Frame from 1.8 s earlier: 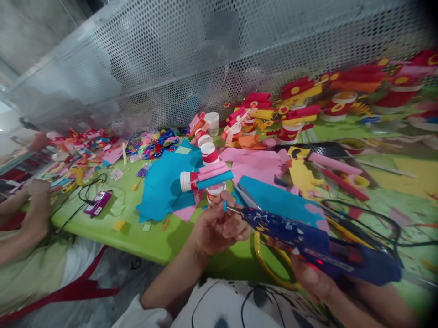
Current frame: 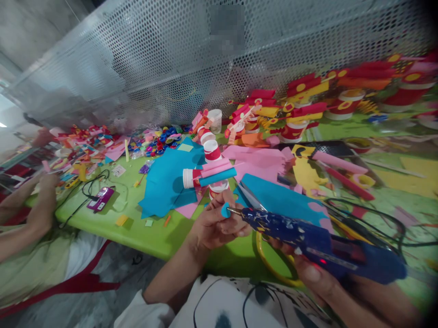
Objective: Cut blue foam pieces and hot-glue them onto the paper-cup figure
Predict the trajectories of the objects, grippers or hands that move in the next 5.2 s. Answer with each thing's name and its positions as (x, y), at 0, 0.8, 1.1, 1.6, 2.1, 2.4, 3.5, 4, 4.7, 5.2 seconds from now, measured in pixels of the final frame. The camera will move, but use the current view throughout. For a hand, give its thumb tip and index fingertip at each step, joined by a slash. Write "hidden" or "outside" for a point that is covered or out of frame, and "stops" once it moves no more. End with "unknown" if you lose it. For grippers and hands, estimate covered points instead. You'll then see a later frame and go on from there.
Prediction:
dark blue hot glue gun: (325, 246) (324, 246) (323, 248) (324, 246) (325, 245) (325, 247) (320, 240) (385, 237) outside outside
small blue foam circle: (226, 210) (225, 212) (223, 211) (224, 212) (224, 212) (224, 212) (224, 210) (219, 203) (236, 221) (239, 219)
left hand: (230, 207)/(228, 210) (229, 208)/(227, 212) (227, 209)/(225, 211) (227, 208)/(224, 211) (229, 208)/(225, 212) (226, 209)/(223, 212) (226, 207)/(225, 209) (220, 204)/(220, 207) (239, 217)/(236, 223) (240, 217)/(235, 220)
right hand: (297, 271)/(280, 228) (300, 265)/(276, 241) (300, 267)/(280, 246) (301, 269)/(282, 258) (298, 262)/(280, 235) (302, 270)/(286, 256) (297, 262)/(293, 256) unknown

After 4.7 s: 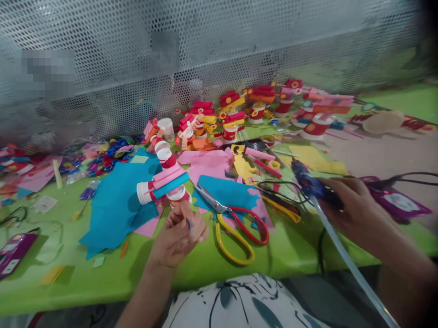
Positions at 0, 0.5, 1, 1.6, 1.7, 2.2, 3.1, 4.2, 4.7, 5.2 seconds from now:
dark blue hot glue gun: (316, 188) (310, 182) (294, 194) (294, 194) (294, 194) (294, 194) hidden hidden hidden hidden
small blue foam circle: (188, 224) (191, 222) (196, 208) (177, 220) (169, 215) (132, 194) (131, 200) (134, 198) hidden hidden
paper-cup figure with pink and blue foam rolls: (169, 185) (169, 185) (169, 185) (169, 185) (169, 185) (171, 185) (172, 192) (173, 194) stops
left hand: (189, 220)/(190, 226) (190, 220)/(189, 224) (193, 210)/(192, 215) (173, 224)/(174, 225) (163, 221)/(164, 223) (135, 198)/(133, 202) (135, 201)/(129, 205) (136, 198)/(134, 202) (141, 196)/(136, 202) (142, 194)/(136, 202)
right hand: (315, 195)/(313, 180) (320, 190)/(316, 176) (283, 203)/(277, 195) (176, 225)/(181, 226) (180, 214)/(184, 213) (179, 169)/(179, 157) (152, 188)/(136, 185) (150, 186)/(133, 183) (149, 188)/(134, 186) (150, 193)/(135, 186)

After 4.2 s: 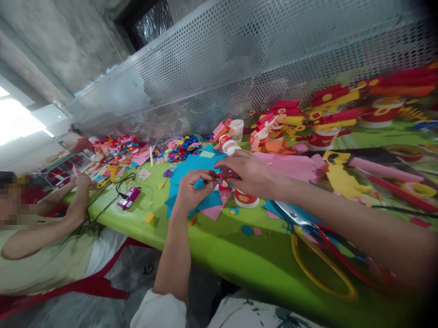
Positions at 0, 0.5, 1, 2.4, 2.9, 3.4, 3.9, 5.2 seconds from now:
left hand: (218, 181)/(215, 185) (220, 182)/(214, 185) (220, 180)/(216, 185) (219, 181)/(215, 170) (219, 180)/(212, 165) (222, 179)/(216, 169) (220, 177)/(218, 178) (214, 177)/(216, 170)

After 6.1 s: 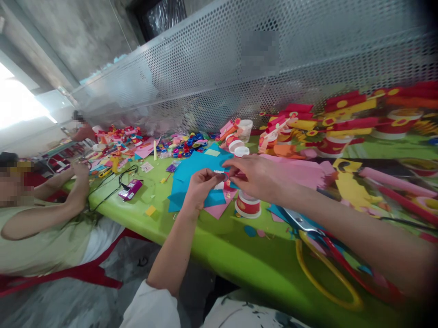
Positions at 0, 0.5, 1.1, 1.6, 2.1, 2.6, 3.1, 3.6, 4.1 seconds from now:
left hand: (227, 173)/(216, 180) (227, 175)/(216, 165) (207, 161)/(215, 163) (212, 169)/(210, 164) (214, 166)/(215, 164) (219, 173)/(222, 170) (223, 177)/(219, 178) (224, 179)/(226, 176) (224, 179)/(225, 182)
right hand: (233, 175)/(223, 168) (233, 177)/(224, 170) (237, 168)/(229, 160) (268, 152)/(269, 156) (248, 161)/(249, 166) (259, 165)/(257, 166) (229, 178)/(229, 175) (230, 177)/(231, 180) (230, 177)/(233, 182)

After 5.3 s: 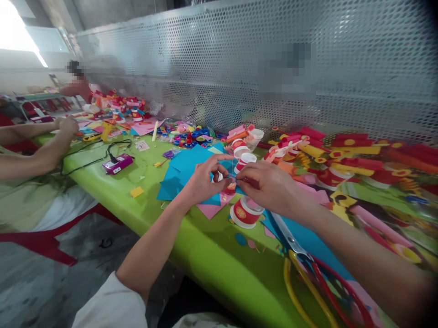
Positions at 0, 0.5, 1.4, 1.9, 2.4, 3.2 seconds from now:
left hand: (232, 181)/(233, 160) (234, 182)/(235, 157) (234, 182)/(236, 158) (235, 182)/(231, 154) (234, 183)/(228, 154) (229, 186)/(226, 153)

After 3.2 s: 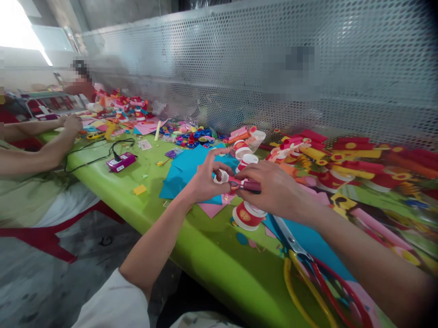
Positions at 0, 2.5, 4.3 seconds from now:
paper-cup figure with pink and blue foam rolls: (248, 201) (257, 200) (257, 200)
left hand: (232, 186)/(230, 153) outside (243, 250)/(245, 243)

